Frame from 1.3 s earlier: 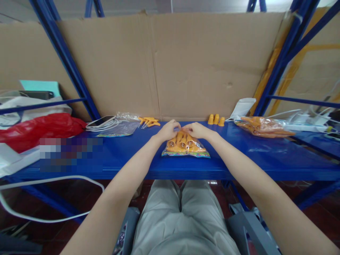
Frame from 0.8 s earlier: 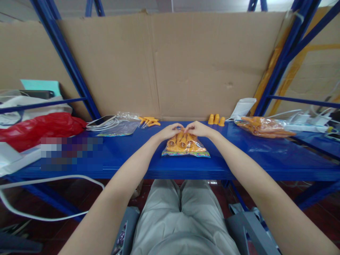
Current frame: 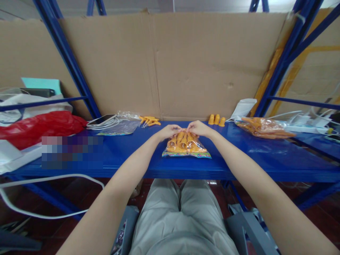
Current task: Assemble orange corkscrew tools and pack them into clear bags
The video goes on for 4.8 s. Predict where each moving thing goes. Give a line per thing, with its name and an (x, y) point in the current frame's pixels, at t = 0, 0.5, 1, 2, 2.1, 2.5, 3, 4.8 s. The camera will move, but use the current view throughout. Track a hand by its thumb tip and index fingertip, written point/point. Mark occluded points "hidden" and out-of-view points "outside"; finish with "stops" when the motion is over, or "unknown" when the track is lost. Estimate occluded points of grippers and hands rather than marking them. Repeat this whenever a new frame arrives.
left hand: (182, 131)/(183, 132) (180, 131)/(179, 130) (178, 128)/(175, 133) (177, 129)/(175, 130) (177, 130)/(175, 131) (170, 126)/(168, 127) (130, 123)/(120, 118) (179, 126)/(181, 127)
right hand: (190, 131)/(187, 133) (191, 131)/(193, 133) (192, 128)/(192, 133) (179, 131)/(175, 130) (178, 131)/(175, 132) (175, 134)/(172, 130) (175, 135)/(172, 128) (185, 123)/(185, 130)

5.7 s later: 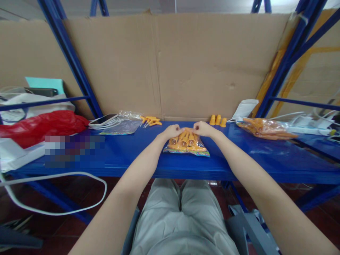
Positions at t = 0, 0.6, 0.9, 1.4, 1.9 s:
right hand: (193, 131)/(196, 132) (188, 132)/(189, 131) (190, 131)/(197, 132) (187, 130)/(198, 137) (190, 130)/(199, 139)

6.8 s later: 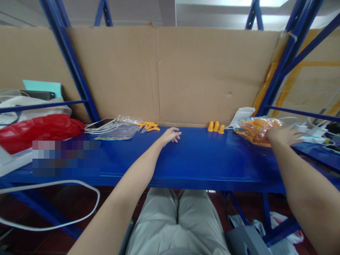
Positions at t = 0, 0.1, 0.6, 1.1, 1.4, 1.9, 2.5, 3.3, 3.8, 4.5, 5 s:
clear bag of orange corkscrews: (256, 128) (256, 128) (260, 129) (264, 130) stops
orange T-handle corkscrew: hidden hidden hidden hidden hidden hidden (157, 128) (159, 129) (164, 133) (170, 134) (163, 120)
left hand: (182, 133)/(180, 130) (182, 133)/(180, 130) (182, 134)/(181, 132) (182, 134)/(182, 134) (174, 134)/(176, 133) (157, 133)/(151, 127) (157, 134)/(155, 130) (159, 134)/(160, 129) (165, 133)/(164, 131) (170, 136)/(169, 134) (163, 125)/(164, 121)

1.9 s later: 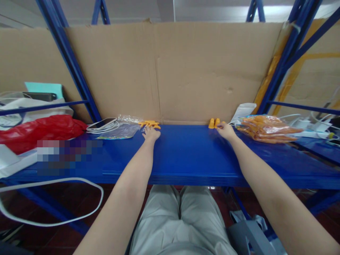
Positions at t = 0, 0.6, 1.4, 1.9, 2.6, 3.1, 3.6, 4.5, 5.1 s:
orange T-handle corkscrew: hidden (157, 127) (159, 128) (165, 131) (171, 132) (163, 118) (166, 118) (169, 128) (178, 137)
left hand: (157, 131)/(151, 126) (158, 133)/(156, 128) (159, 132)/(160, 127) (165, 131)/(165, 129) (171, 134)/(170, 133) (164, 123)/(164, 119) (169, 118)/(168, 121) (171, 124)/(166, 122) (175, 133)/(177, 133)

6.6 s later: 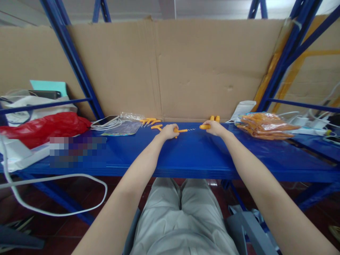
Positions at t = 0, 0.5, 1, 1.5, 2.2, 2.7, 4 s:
orange corkscrew sleeve: (205, 127) (202, 127) (192, 127) (192, 126) (192, 127) (192, 126) (195, 127)
right hand: (208, 130)/(201, 127) (203, 129)/(195, 126) (193, 130)/(189, 120) (194, 125)/(194, 123) (193, 126)/(194, 126) (193, 126)/(194, 128) (199, 120)/(198, 127)

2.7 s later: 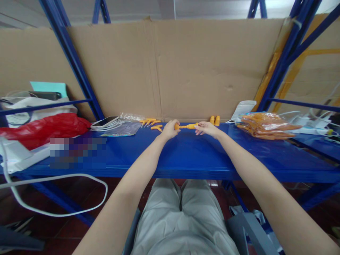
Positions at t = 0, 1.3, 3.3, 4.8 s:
left hand: (178, 131)/(179, 126) (183, 132)/(183, 127) (185, 131)/(185, 126) (186, 133)/(185, 127)
right hand: (193, 126)/(194, 128) (199, 120)/(198, 127) (199, 121)/(197, 128) unknown

